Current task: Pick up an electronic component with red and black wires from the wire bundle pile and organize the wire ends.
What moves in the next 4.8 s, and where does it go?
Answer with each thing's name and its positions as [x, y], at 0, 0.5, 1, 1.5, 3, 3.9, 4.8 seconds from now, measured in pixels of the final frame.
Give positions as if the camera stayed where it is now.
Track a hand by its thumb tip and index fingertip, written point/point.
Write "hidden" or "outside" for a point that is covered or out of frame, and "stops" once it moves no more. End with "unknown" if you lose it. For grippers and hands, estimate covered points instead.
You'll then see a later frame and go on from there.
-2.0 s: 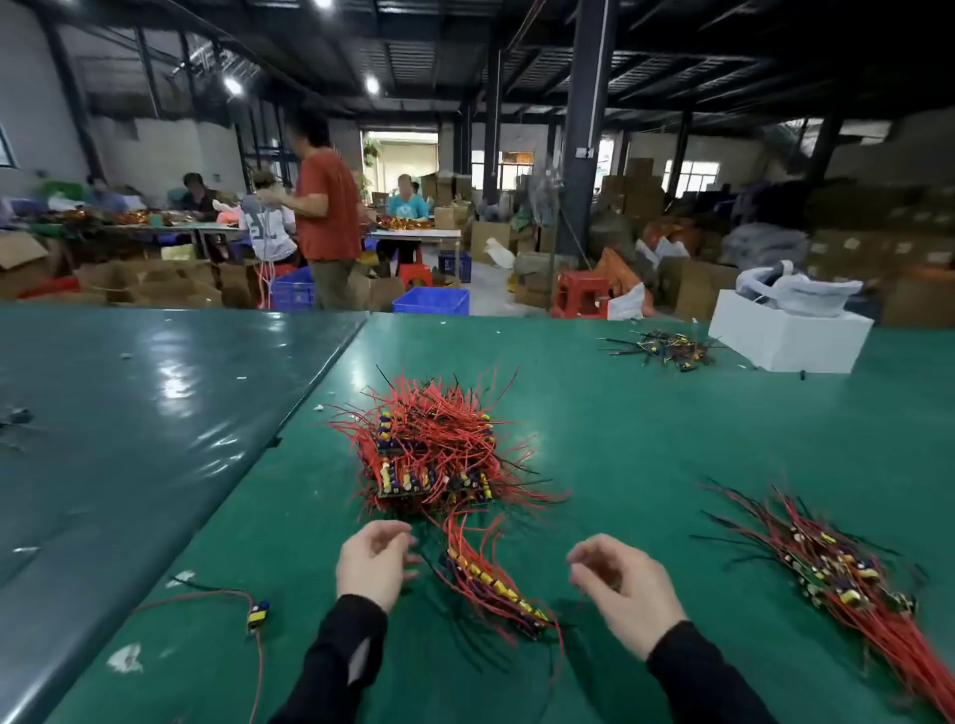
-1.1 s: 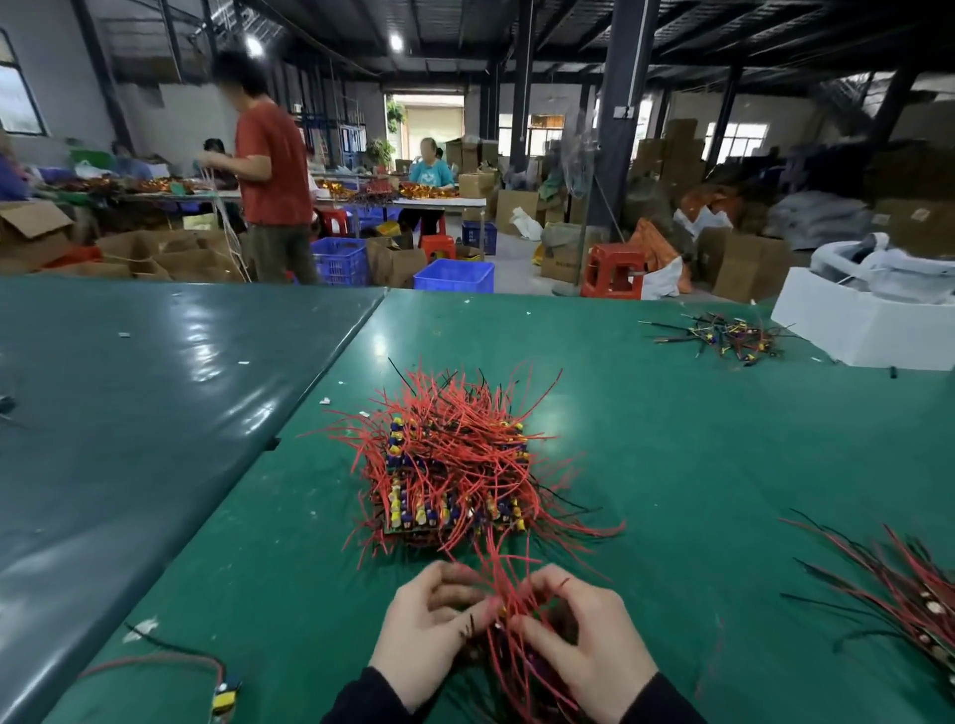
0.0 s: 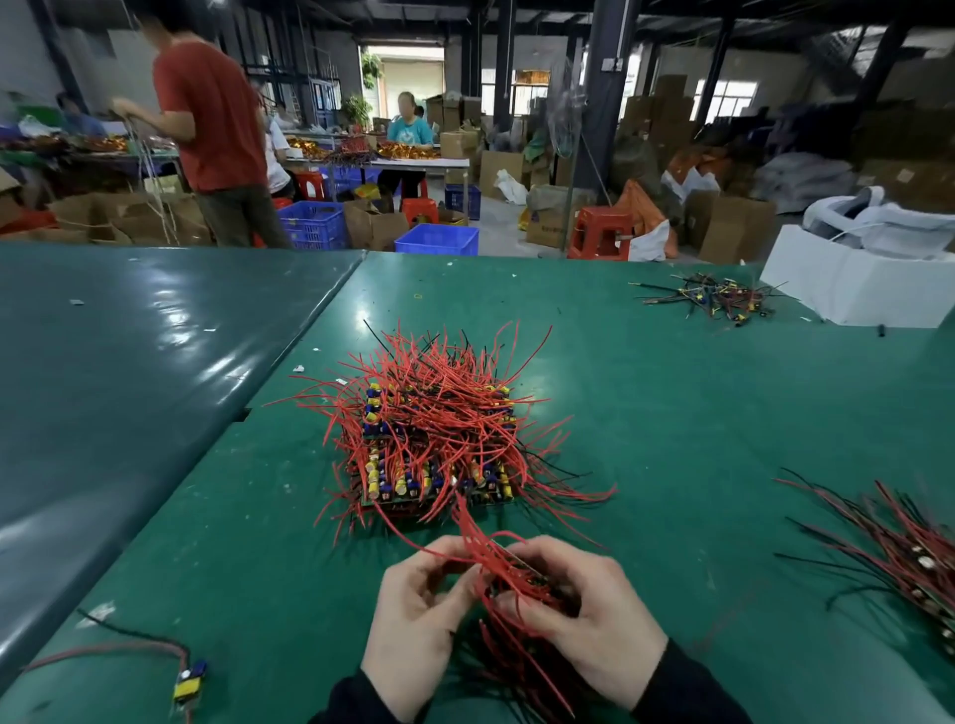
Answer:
strip of wired circuit boards: [525, 605] [520, 601] [527, 625] [562, 642] [629, 569] [649, 603] [649, 603]
small component with red and black wires: hidden hidden hidden [498, 627] [496, 595] [525, 598] [508, 601]
left hand: [493, 573]/[505, 549] [479, 570]/[487, 553] [494, 592]/[515, 559] [510, 619]/[525, 604] [507, 589]/[527, 616] [491, 611]/[497, 582] [505, 589]/[496, 550]
right hand: [498, 599]/[493, 575] [515, 597]/[497, 595] [508, 609]/[507, 612] [519, 617]/[486, 609] [564, 536]/[551, 521] [497, 613]/[486, 590] [484, 615]/[465, 610]

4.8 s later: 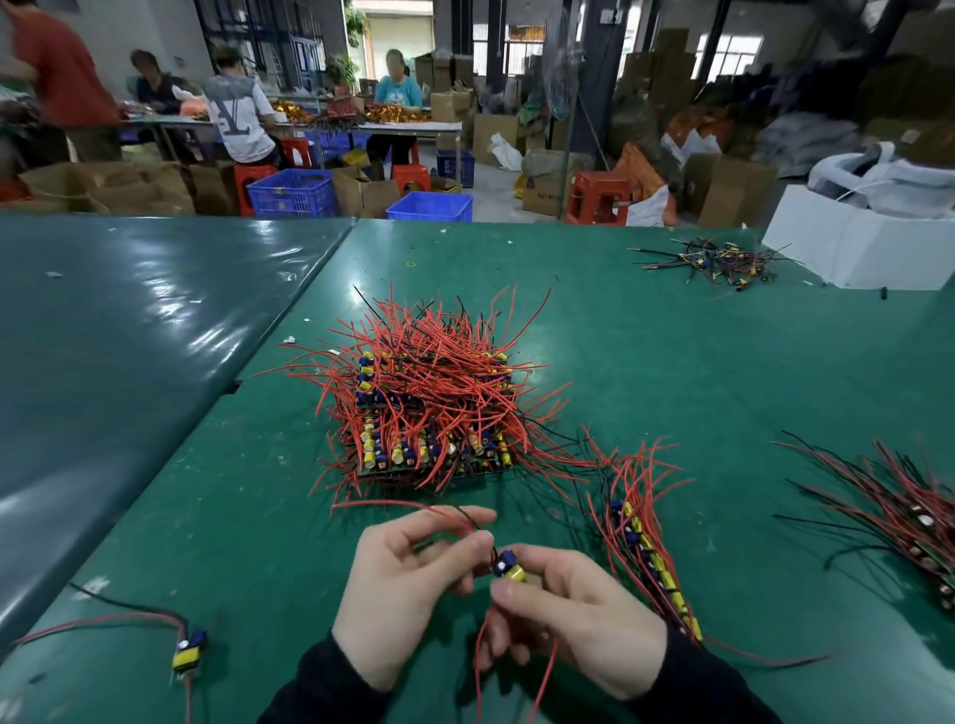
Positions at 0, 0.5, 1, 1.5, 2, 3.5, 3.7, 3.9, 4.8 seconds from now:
small component with red and black wires: [509, 567] [509, 563] [477, 544] [474, 561] [491, 550] [486, 588] [474, 598] [476, 597] [483, 610]
left hand: [507, 555]/[496, 517] [507, 541]/[507, 549] [465, 512]/[480, 521] [464, 523]/[461, 527] [478, 529]/[481, 541] [455, 519]/[471, 519] [467, 530]/[488, 528] [449, 518]/[464, 495] [431, 494]/[429, 522]
right hand: [485, 581]/[466, 576] [478, 618]/[475, 582] [473, 560]/[448, 596] [469, 582]/[455, 633] [482, 571]/[473, 570] [479, 573]/[485, 611] [469, 591]/[483, 636] [470, 587]/[466, 616] [460, 604]/[460, 611]

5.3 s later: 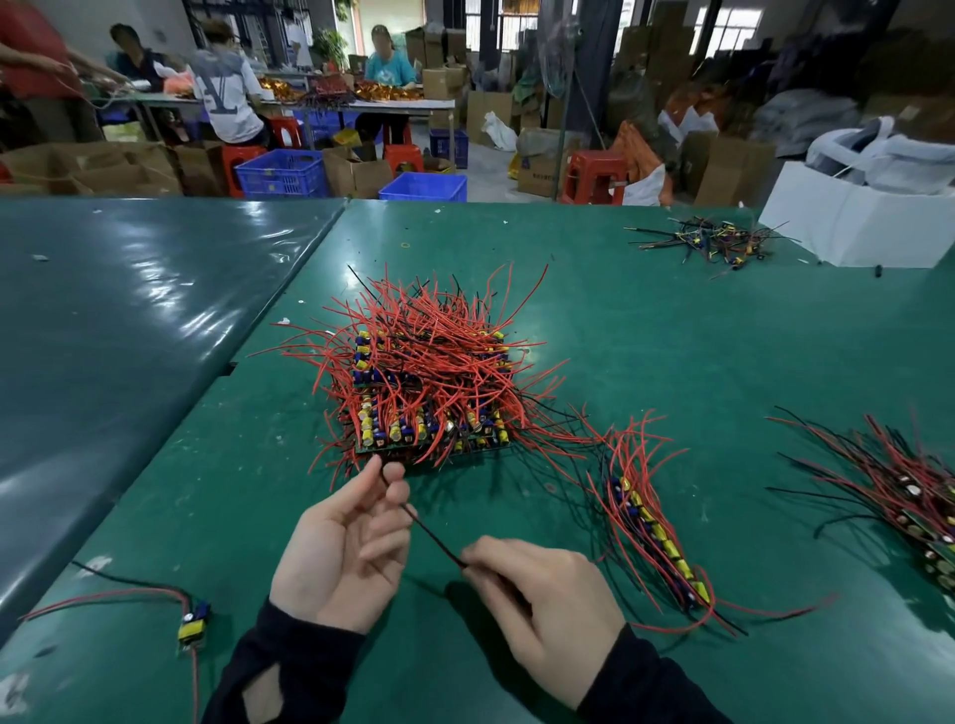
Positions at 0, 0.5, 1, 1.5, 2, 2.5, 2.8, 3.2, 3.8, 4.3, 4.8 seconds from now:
small component with red and black wires: [480, 576] [504, 539] [487, 551] [476, 569] [461, 594] [540, 492] [525, 507] [539, 498] [533, 508] [531, 504] [523, 501]
left hand: [385, 483]/[392, 478] [478, 513]/[495, 509] [466, 509]/[476, 521] [401, 464]/[411, 497] [372, 450]/[369, 490] [509, 534]/[528, 539] [526, 567]/[526, 580] [538, 545]/[525, 571] [508, 521]/[574, 585] [520, 545]/[560, 574] [510, 538]/[527, 572]
right hand: [463, 573]/[455, 562] [495, 528]/[489, 552] [475, 544]/[477, 569] [453, 555]/[458, 578] [440, 591]/[441, 598] [532, 501]/[503, 472] [514, 513]/[489, 487] [538, 489]/[511, 487] [522, 509]/[502, 489] [525, 515]/[504, 502] [496, 530]/[487, 543]

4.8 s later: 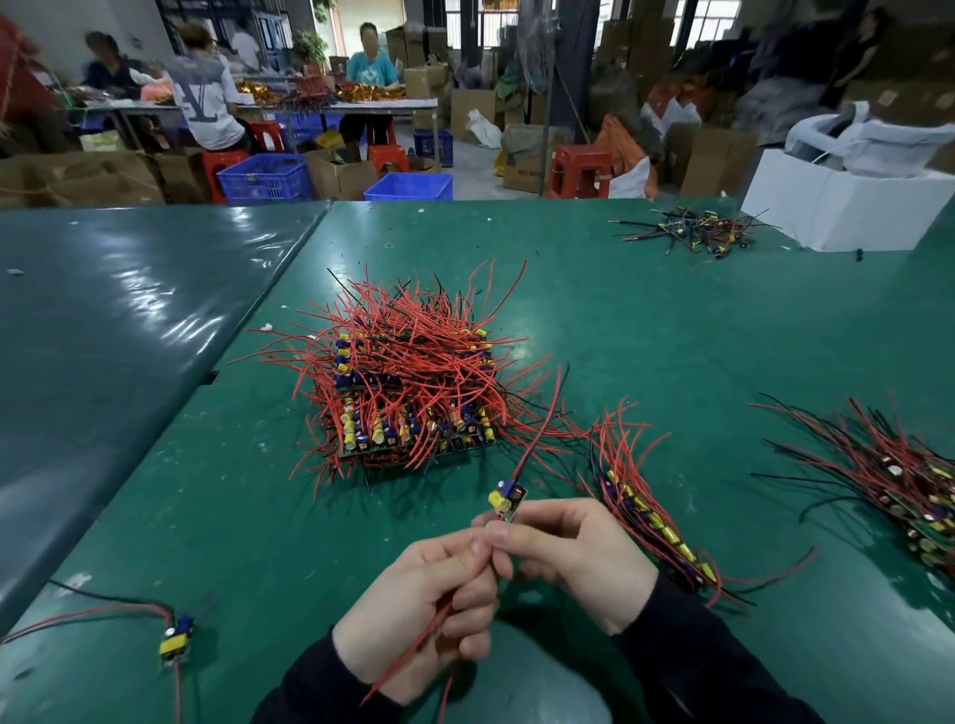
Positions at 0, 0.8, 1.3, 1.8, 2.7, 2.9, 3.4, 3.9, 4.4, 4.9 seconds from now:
small component with red and black wires: [506, 499] [502, 517] [521, 489] [535, 477] [525, 488] [524, 499] [519, 509] [577, 453] [613, 441] [601, 448]
left hand: [493, 536]/[511, 569] [478, 534]/[487, 580] [506, 554]/[540, 577] [489, 516]/[551, 572] [494, 547]/[512, 574] [489, 540]/[498, 571] [489, 557]/[495, 588] [523, 602]/[530, 603] [500, 559]/[518, 576] [486, 542]/[491, 582]
right hand: [478, 529]/[472, 542] [486, 527]/[490, 542] [500, 507]/[501, 519] [511, 495]/[513, 505] [501, 505]/[508, 518] [502, 511]/[503, 519] [495, 517]/[500, 519] [550, 467]/[548, 480] [582, 450]/[576, 456] [570, 464]/[560, 468]

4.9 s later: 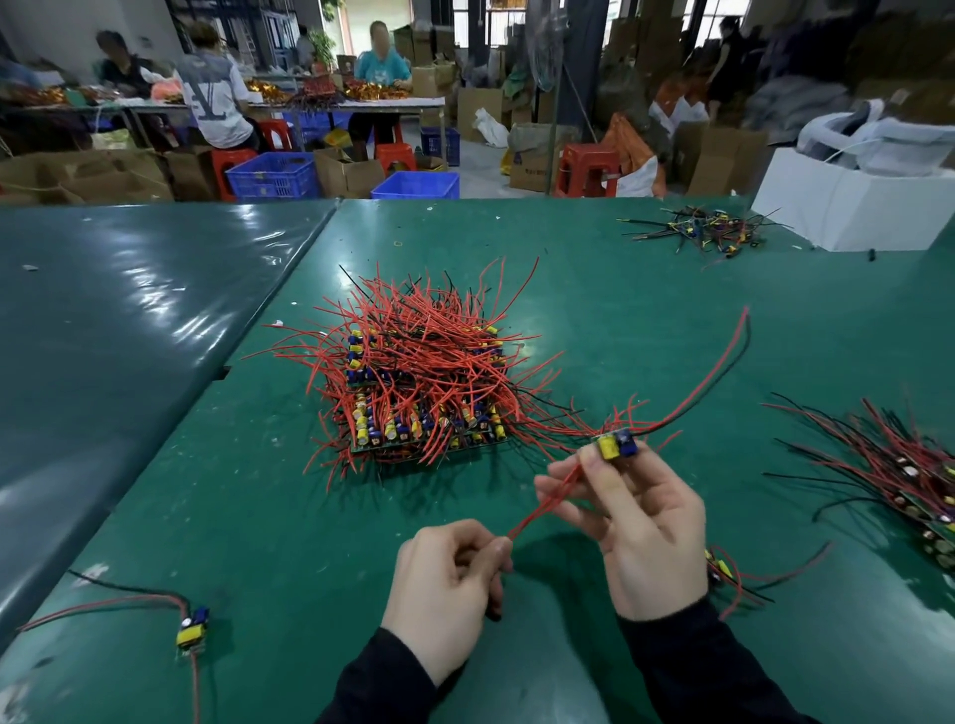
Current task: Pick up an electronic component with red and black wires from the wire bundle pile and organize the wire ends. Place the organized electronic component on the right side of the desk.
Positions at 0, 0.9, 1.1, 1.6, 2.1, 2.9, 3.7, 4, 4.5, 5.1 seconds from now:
strip of wired circuit boards: [716, 564] [716, 564] [716, 564] [716, 564] [716, 564] [716, 564] [716, 564] [716, 564] [651, 483] [557, 531]
small component with red and black wires: [616, 445] [541, 475] [528, 487] [555, 473] [586, 459] [587, 463] [926, 486] [921, 489] [907, 498] [907, 498]
left hand: [500, 537]/[505, 576] [492, 517]/[535, 544] [516, 542]/[545, 558] [528, 530]/[535, 573] [556, 564]/[559, 616] [591, 606]/[578, 644] [562, 565]/[569, 608] [549, 556]/[563, 597] [497, 515]/[519, 546] [498, 517]/[500, 491]
right hand: [586, 460]/[576, 463] [527, 503]/[527, 518] [507, 514]/[515, 527] [537, 491]/[539, 506] [561, 466]/[563, 484] [559, 465]/[558, 480] [930, 507]/outside [793, 441]/[783, 451] [647, 513]/[662, 484] [545, 497]/[529, 532]

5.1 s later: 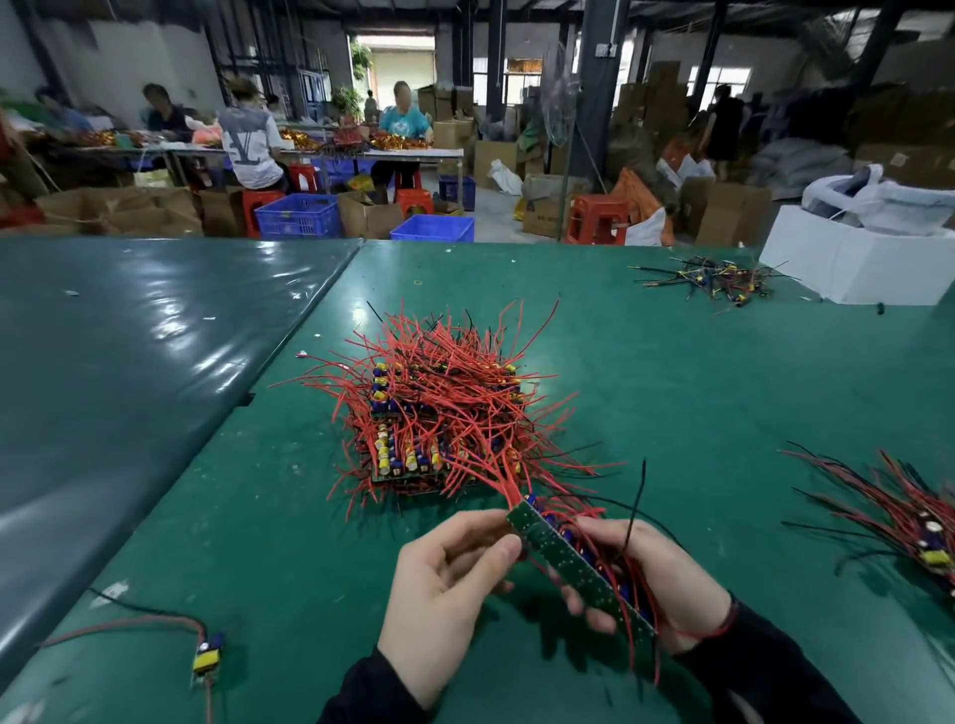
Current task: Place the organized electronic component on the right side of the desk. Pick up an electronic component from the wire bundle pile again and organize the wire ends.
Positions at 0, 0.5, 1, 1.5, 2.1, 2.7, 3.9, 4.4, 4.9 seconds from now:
strip of wired circuit boards: [582, 564] [559, 572] [550, 576] [562, 589] [570, 621] [606, 602] [657, 566] stops
left hand: [517, 553]/[517, 528] [498, 547]/[517, 552] [518, 557]/[527, 538] [529, 546]/[535, 544] [537, 574]/[539, 609] [538, 548]/[542, 629] [530, 561]/[553, 577] [528, 559]/[526, 568] [532, 576]/[542, 552]
right hand: [563, 535]/[546, 571] [550, 598]/[541, 544] [540, 582]/[536, 563] [543, 585]/[539, 573] [543, 623]/[542, 620] [569, 586]/[567, 591] [533, 581]/[522, 623] [543, 578]/[517, 572] [529, 603]/[516, 617]

